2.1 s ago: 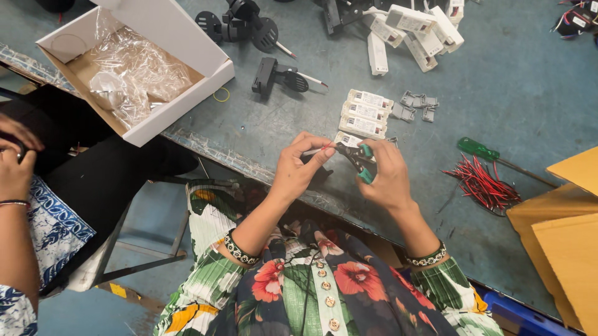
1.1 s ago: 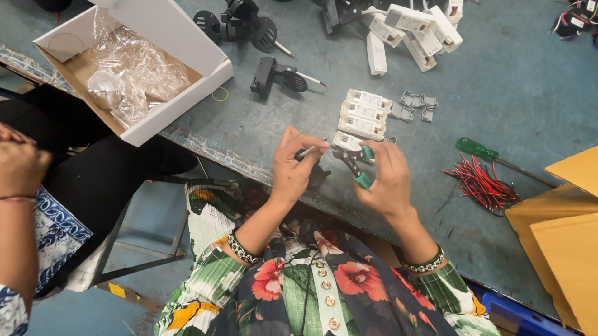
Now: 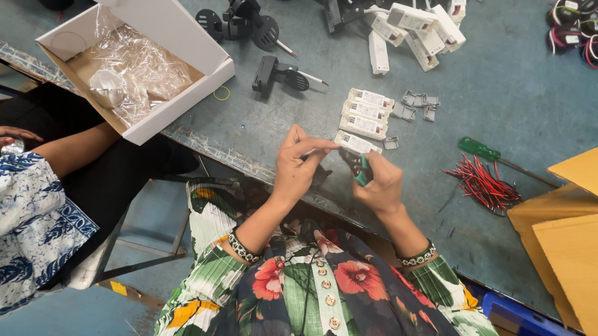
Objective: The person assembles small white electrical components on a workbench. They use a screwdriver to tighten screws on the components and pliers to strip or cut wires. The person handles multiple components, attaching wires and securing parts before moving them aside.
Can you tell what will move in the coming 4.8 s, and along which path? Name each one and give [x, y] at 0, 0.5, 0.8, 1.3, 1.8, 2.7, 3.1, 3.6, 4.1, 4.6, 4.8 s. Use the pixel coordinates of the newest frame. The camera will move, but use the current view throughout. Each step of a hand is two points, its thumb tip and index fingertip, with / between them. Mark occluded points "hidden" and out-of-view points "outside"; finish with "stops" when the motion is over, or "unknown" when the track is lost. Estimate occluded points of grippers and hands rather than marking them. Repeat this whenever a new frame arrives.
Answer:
green-handled wire stripper: [359, 165] [426, 154] [420, 152] stops
green-handled screwdriver: [501, 160] [501, 160] [501, 160] [501, 160] [501, 160] [501, 160] [501, 160] [498, 164] [498, 177] [437, 180] [404, 164]
white rectangular driver module: [358, 145] [358, 145] [358, 145] [350, 168] [351, 173] stops
black track adapter with wire: [317, 173] [317, 172] [319, 171] [312, 172] [321, 174] [284, 143] [281, 149] [282, 149] [287, 153] stops
left hand: [327, 150]/[334, 143] [325, 146]/[319, 142] [325, 152]/[324, 147] [316, 151]/[317, 147] [327, 156]/[325, 152] [315, 165]/[323, 165] [320, 174]/[322, 174] [318, 173]/[324, 174] [325, 175]/[326, 177] stops
right hand: [353, 167]/[360, 158] [403, 166]/[443, 143] [368, 164]/[381, 143] [358, 181]/[354, 158] [337, 157]/[344, 153] [366, 161]/[368, 158] [455, 150]/[464, 137] [454, 151]/[468, 148] [535, 166]/[505, 168] [555, 194]/[496, 197] [493, 163]/[447, 180]

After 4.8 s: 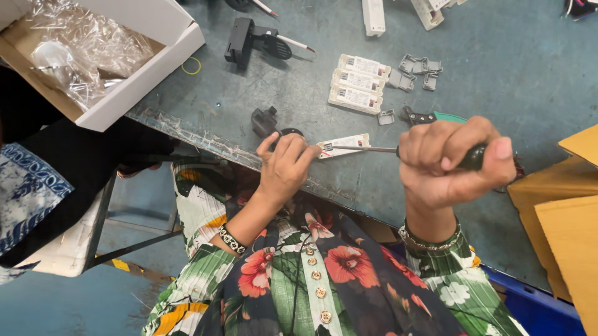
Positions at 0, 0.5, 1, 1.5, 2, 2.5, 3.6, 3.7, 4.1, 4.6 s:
green-handled screwdriver: [400, 151] [373, 148] [362, 146] [360, 142] [358, 140] [344, 139] [371, 127] stops
right hand: [510, 143]/[451, 161] [482, 136]/[433, 157] [479, 127]/[430, 155] [481, 127]/[431, 154] [476, 126]/[427, 153] [444, 146]/[405, 169] [449, 142]/[409, 166] [470, 133]/[421, 157] [474, 124]/[423, 154] [461, 123]/[415, 149]

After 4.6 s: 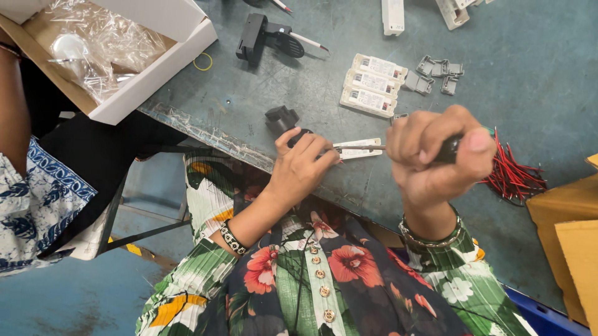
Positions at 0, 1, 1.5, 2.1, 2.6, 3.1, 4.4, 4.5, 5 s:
green-handled screwdriver: [388, 147] [382, 147] [380, 150] [380, 152] [379, 154] [396, 146] [482, 82] stops
left hand: [334, 158]/[334, 159] [330, 152]/[329, 150] [330, 157]/[328, 145] [325, 153]/[324, 148] [325, 148]/[333, 136] [328, 149]/[338, 136] [333, 161]/[333, 146] stops
right hand: [484, 133]/[431, 156] [464, 130]/[421, 158] [454, 137]/[410, 163] [454, 140]/[410, 165] [455, 143]/[410, 170] [485, 122]/[433, 147] [393, 127]/[393, 117] [399, 121]/[396, 111] [393, 123]/[400, 107]

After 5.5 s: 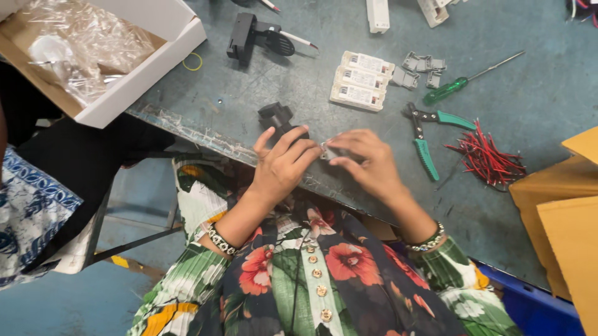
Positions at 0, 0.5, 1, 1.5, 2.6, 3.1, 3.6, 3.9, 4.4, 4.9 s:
black track adapter with wire: [281, 122] [279, 121] [282, 116] [287, 108] [276, 115] stops
left hand: [311, 152]/[320, 148] [311, 148]/[318, 140] [315, 147]/[325, 135] [326, 158]/[330, 128] [290, 134]/[285, 106] unknown

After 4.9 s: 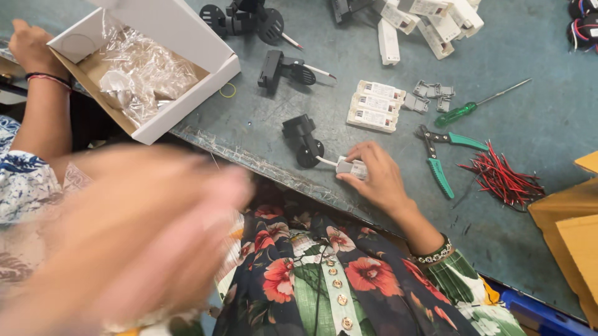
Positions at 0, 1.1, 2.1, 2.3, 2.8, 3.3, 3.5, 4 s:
white rectangular driver module: [360, 170] [355, 171] [356, 166] [356, 165] [356, 166] [356, 165] [368, 170] outside
small grey plastic cap: [345, 167] [344, 169] [346, 165] [346, 164] [346, 164] [345, 162] [352, 164] outside
black track adapter with wire: [303, 139] [309, 134] [310, 137] [315, 132] [313, 131] [314, 131] [320, 128] outside
left hand: [165, 114]/[158, 105] [339, 177]/[339, 165] [330, 167]/[337, 159] [328, 165]/[337, 159] [327, 163]/[335, 157] [328, 163]/[335, 157] [323, 157]/[322, 145] [317, 153]/[314, 144]
right hand: [340, 176]/[352, 159] [342, 172]/[344, 158] [340, 177]/[347, 159] [338, 173]/[347, 159] [339, 173]/[344, 158] [340, 173]/[347, 156] [356, 176]/[362, 159] outside

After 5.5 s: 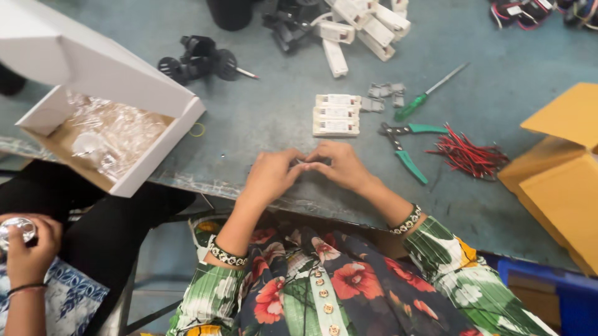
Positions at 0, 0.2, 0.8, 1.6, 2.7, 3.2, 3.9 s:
green-handled wire stripper: [404, 141] [404, 141] [404, 141] [404, 141] [404, 141] [404, 141] [391, 149]
black track adapter with wire: [297, 163] [285, 169] [245, 189] [253, 187] [264, 186] [263, 187] [253, 190]
left hand: [305, 166]/[302, 159] [301, 168]/[300, 166] [305, 170]/[300, 169] [304, 166]/[306, 165] [319, 164]/[316, 165] [319, 166]/[312, 164] [303, 159]/[309, 151]
right hand: [310, 167]/[309, 161] [312, 166]/[309, 161] [314, 171]/[313, 165] [322, 163]/[318, 164] [335, 160]/[332, 157] [358, 161]/[371, 132] [396, 173]/[394, 137]

